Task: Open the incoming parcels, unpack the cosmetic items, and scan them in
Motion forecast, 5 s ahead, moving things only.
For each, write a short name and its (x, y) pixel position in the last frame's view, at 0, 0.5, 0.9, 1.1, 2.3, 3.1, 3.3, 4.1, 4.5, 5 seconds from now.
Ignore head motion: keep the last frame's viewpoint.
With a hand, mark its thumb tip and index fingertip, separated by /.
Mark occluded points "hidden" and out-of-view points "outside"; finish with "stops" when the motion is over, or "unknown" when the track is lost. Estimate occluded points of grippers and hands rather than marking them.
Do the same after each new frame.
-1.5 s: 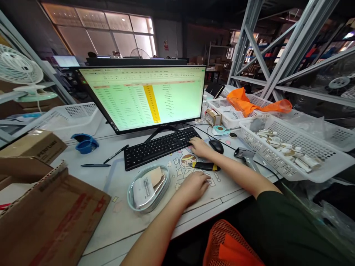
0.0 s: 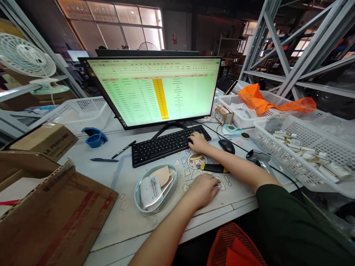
light blue oval cosmetic pouch: (156, 188) (156, 188) (156, 188) (156, 188) (166, 182) (190, 194) (186, 199) outside (194, 225) (203, 236)
left hand: (219, 189)/(220, 186) (221, 190)/(222, 187) (221, 190)/(222, 186) (221, 188)/(223, 184) (170, 193)/(155, 167) (163, 195)/(173, 185) (180, 205)/(170, 189) outside/(206, 223) (170, 225)/(179, 211) (193, 258)/(177, 210)
right hand: (189, 142)/(188, 137) (190, 149)/(190, 142) (190, 150)/(190, 143) (190, 150)/(190, 143) (203, 213)/(210, 224) (206, 211)/(207, 190) (203, 207)/(202, 207) (209, 231)/(213, 226) (213, 204)/(211, 205) (203, 219)/(207, 218)

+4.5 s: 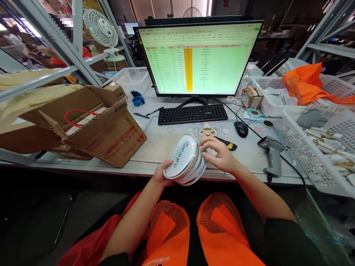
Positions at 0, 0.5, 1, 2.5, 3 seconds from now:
light blue oval cosmetic pouch: (185, 160) (189, 171) (160, 153) (158, 150) (153, 153)
beige bra pads: hidden hidden (213, 135) (219, 163) (195, 144)
left hand: (172, 161)/(180, 158) (181, 180)/(179, 156) (157, 154)/(148, 142) (172, 160)/(163, 148) (135, 168)/(140, 163)
right hand: (202, 153)/(201, 154) (194, 164)/(198, 166) (224, 135)/(225, 139) (220, 157)/(225, 151) (198, 143)/(204, 133)

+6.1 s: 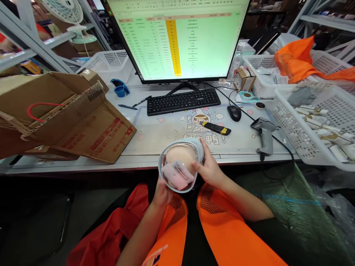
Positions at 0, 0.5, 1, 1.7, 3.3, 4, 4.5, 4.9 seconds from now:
light blue oval cosmetic pouch: (180, 166) (176, 164) (176, 167) (190, 189) (164, 150) hidden hidden hidden
left hand: (163, 172)/(171, 162) (175, 173)/(160, 157) (169, 175)/(170, 161) (188, 212)/(182, 172) (151, 150)/(148, 145) (182, 123)/(183, 119) (166, 111)/(161, 106) (166, 113)/(161, 106)
right hand: (191, 164)/(199, 139) (196, 156)/(194, 156) (200, 152)/(201, 156) (197, 179)/(205, 187) (186, 153)/(187, 143) (332, 174)/(311, 159) (228, 112)/(232, 106) (230, 113)/(232, 108)

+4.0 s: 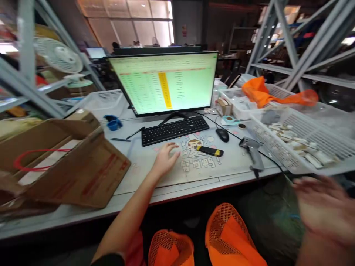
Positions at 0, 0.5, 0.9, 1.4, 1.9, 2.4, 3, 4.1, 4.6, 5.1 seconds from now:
left hand: (178, 151)/(179, 146) (160, 140)/(155, 135) (161, 142)/(155, 136) stops
right hand: (313, 181)/(295, 170) (217, 134)/(219, 128) stops

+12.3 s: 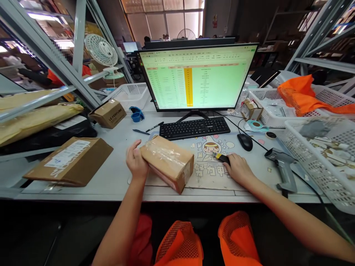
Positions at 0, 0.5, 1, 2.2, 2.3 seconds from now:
black and yellow utility knife: (224, 159) (198, 184) (241, 151) (228, 148) (228, 155)
taped cardboard parcel with white lettering: (168, 163) (166, 163) (157, 165) stops
left hand: (138, 155)/(142, 147) (176, 181)/(171, 158) (137, 189)/(145, 176) (164, 184)/(153, 167) (144, 174)/(133, 157)
right hand: (227, 164)/(227, 160) (204, 191)/(197, 178) (237, 155)/(236, 143) (221, 152)/(219, 144) (227, 156)/(223, 146)

